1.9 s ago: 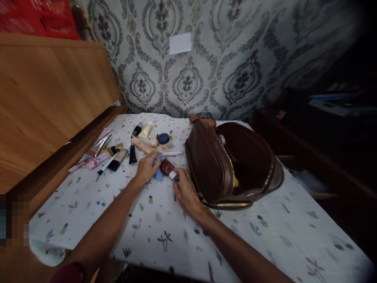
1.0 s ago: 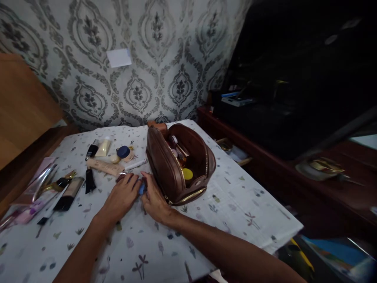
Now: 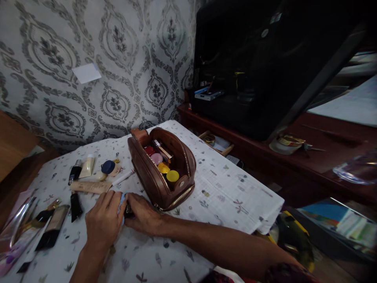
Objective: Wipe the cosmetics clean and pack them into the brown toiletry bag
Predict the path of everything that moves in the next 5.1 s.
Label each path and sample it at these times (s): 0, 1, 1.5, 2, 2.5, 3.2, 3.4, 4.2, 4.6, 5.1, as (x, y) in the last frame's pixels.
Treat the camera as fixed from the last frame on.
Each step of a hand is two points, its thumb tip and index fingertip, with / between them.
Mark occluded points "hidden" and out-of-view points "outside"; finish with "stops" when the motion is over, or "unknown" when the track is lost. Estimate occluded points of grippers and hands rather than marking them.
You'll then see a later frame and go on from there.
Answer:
blue cleaning cloth: (123, 204) (110, 218) (117, 215) (117, 211) (118, 206) (118, 208) (118, 208) (104, 197) (100, 194) (105, 206)
dark red bottle with white cap: (128, 209) (122, 210) (127, 210) (127, 208) (127, 207) (126, 208) (126, 208) (123, 204) (124, 204) (124, 209)
left hand: (125, 196)/(123, 198) (115, 195)/(118, 192) (118, 195)/(121, 190) (113, 194)/(120, 192) (112, 193)/(121, 193) (118, 194)/(123, 192) (118, 194)/(124, 193) (101, 188)/(104, 184) (97, 181)/(100, 181) (126, 201)/(128, 206)
right hand: (123, 222)/(120, 205) (121, 224)/(116, 190) (122, 220)/(108, 195) (122, 212)/(115, 201) (120, 214)/(116, 195) (116, 214)/(115, 201) (116, 214)/(115, 203) (121, 209)/(114, 191) (121, 211)/(116, 197) (116, 217)/(113, 207)

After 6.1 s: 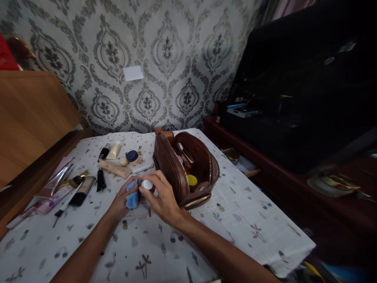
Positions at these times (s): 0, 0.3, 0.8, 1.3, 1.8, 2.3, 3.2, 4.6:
blue cleaning cloth: (132, 197) (128, 197) (126, 199) (154, 177) (168, 176) stops
dark red bottle with white cap: (145, 187) (142, 188) (140, 187) (174, 161) (199, 153) (198, 165) (198, 167) (197, 168)
left hand: (139, 184)/(141, 182) (133, 179)/(136, 182) (139, 182)/(138, 186) (165, 165)/(166, 161) (175, 162)/(180, 162) (174, 164)/(178, 162) (174, 168)/(175, 163) (172, 164)/(177, 158)
right hand: (142, 187)/(140, 182) (140, 188)/(138, 183) (144, 185)/(143, 181) (186, 152)/(184, 145) (201, 149)/(199, 146) (198, 162)/(198, 163) (195, 166)/(195, 165) (212, 192)/(195, 190)

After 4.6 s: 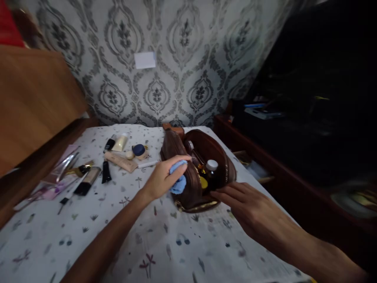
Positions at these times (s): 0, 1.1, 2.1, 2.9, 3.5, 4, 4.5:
blue cleaning cloth: (178, 178) (120, 177) (87, 175) (106, 188) (120, 178) (122, 184) (134, 202)
beige foundation bottle with black cap: (87, 181) (87, 181) (87, 181) (93, 191) (115, 191) (129, 193) (144, 187)
left hand: (186, 165)/(190, 158) (114, 168)/(116, 165) (79, 165)/(85, 163) (103, 177)/(103, 171) (116, 172)/(119, 169) (129, 167)/(128, 175) (143, 177)/(139, 189)
right hand: (228, 199)/(209, 195) (168, 214)/(156, 218) (135, 202)/(128, 206) (134, 203)/(128, 207) (128, 209)/(128, 190) (134, 199)/(135, 186) (146, 183)/(151, 174)

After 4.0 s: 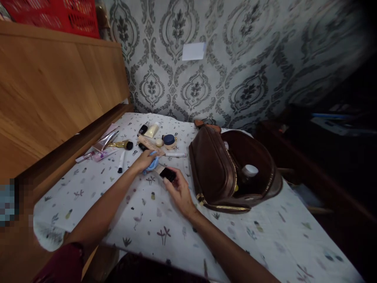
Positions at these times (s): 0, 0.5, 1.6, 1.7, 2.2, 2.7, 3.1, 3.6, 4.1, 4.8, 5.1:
blue cleaning cloth: (153, 164) (163, 182) (160, 175) (157, 173) (154, 172) (163, 177) (168, 182) (164, 177) (179, 177) (166, 186) (167, 173)
beige foundation bottle with black cap: (163, 171) (178, 170) (167, 171) (167, 171) (168, 172) (174, 171) (182, 174) (180, 173) (188, 170) (181, 170) (181, 170)
left hand: (161, 152)/(159, 159) (175, 163)/(168, 173) (170, 158)/(167, 162) (171, 156)/(165, 163) (174, 154)/(169, 164) (173, 155)/(172, 160) (176, 164)/(174, 169) (171, 163)/(170, 163) (182, 173)/(187, 164) (166, 181)/(172, 188) (174, 189)/(176, 194)
right hand: (164, 179)/(166, 168) (176, 168)/(181, 163) (164, 188)/(164, 165) (164, 188)/(165, 166) (163, 183)/(165, 165) (168, 178)/(171, 167) (175, 172)/(179, 163) (188, 165)/(183, 161) (185, 164)/(180, 160) stops

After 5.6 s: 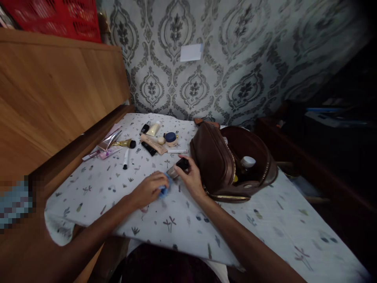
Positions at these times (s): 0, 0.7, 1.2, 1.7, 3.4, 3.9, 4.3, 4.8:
blue cleaning cloth: (164, 188) (162, 188) (157, 176) (161, 181) hidden (219, 210) (236, 239) (233, 236)
beige foundation bottle with black cap: (178, 168) (171, 172) (168, 173) (167, 174) (181, 175) (308, 156) (275, 172) (256, 179)
left hand: (159, 184)/(168, 189) (157, 183)/(167, 175) (150, 173)/(158, 164) (155, 175)/(164, 165) unknown
right hand: (174, 166)/(177, 157) (170, 173)/(170, 161) (169, 175)/(168, 162) (169, 177)/(169, 167) (180, 180)/(186, 169) (309, 160)/(294, 132) (268, 174)/(259, 159) (259, 180)/(247, 169)

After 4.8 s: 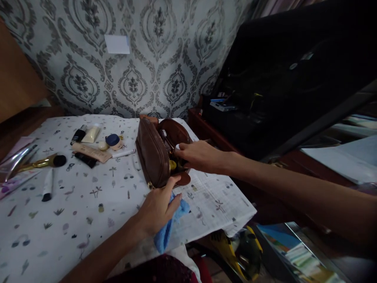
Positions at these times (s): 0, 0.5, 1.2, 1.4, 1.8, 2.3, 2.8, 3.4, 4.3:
blue cleaning cloth: (170, 222) (172, 220) (184, 211) (189, 209) (188, 210) (186, 217) (150, 222) (110, 199) (102, 196)
left hand: (182, 196)/(184, 177) (185, 193)/(183, 170) (192, 181)/(188, 161) (196, 178)/(189, 158) (195, 180)/(184, 157) (194, 187)/(188, 165) (160, 198)/(164, 191) (112, 184)/(113, 181) (95, 182)/(105, 175)
right hand: (186, 162)/(178, 155) (184, 161)/(182, 140) (193, 154)/(189, 154) (194, 152)/(188, 147) (193, 154)/(190, 144) (191, 156)/(191, 143) (174, 191)/(164, 182) (115, 185)/(109, 175) (105, 183)/(103, 182)

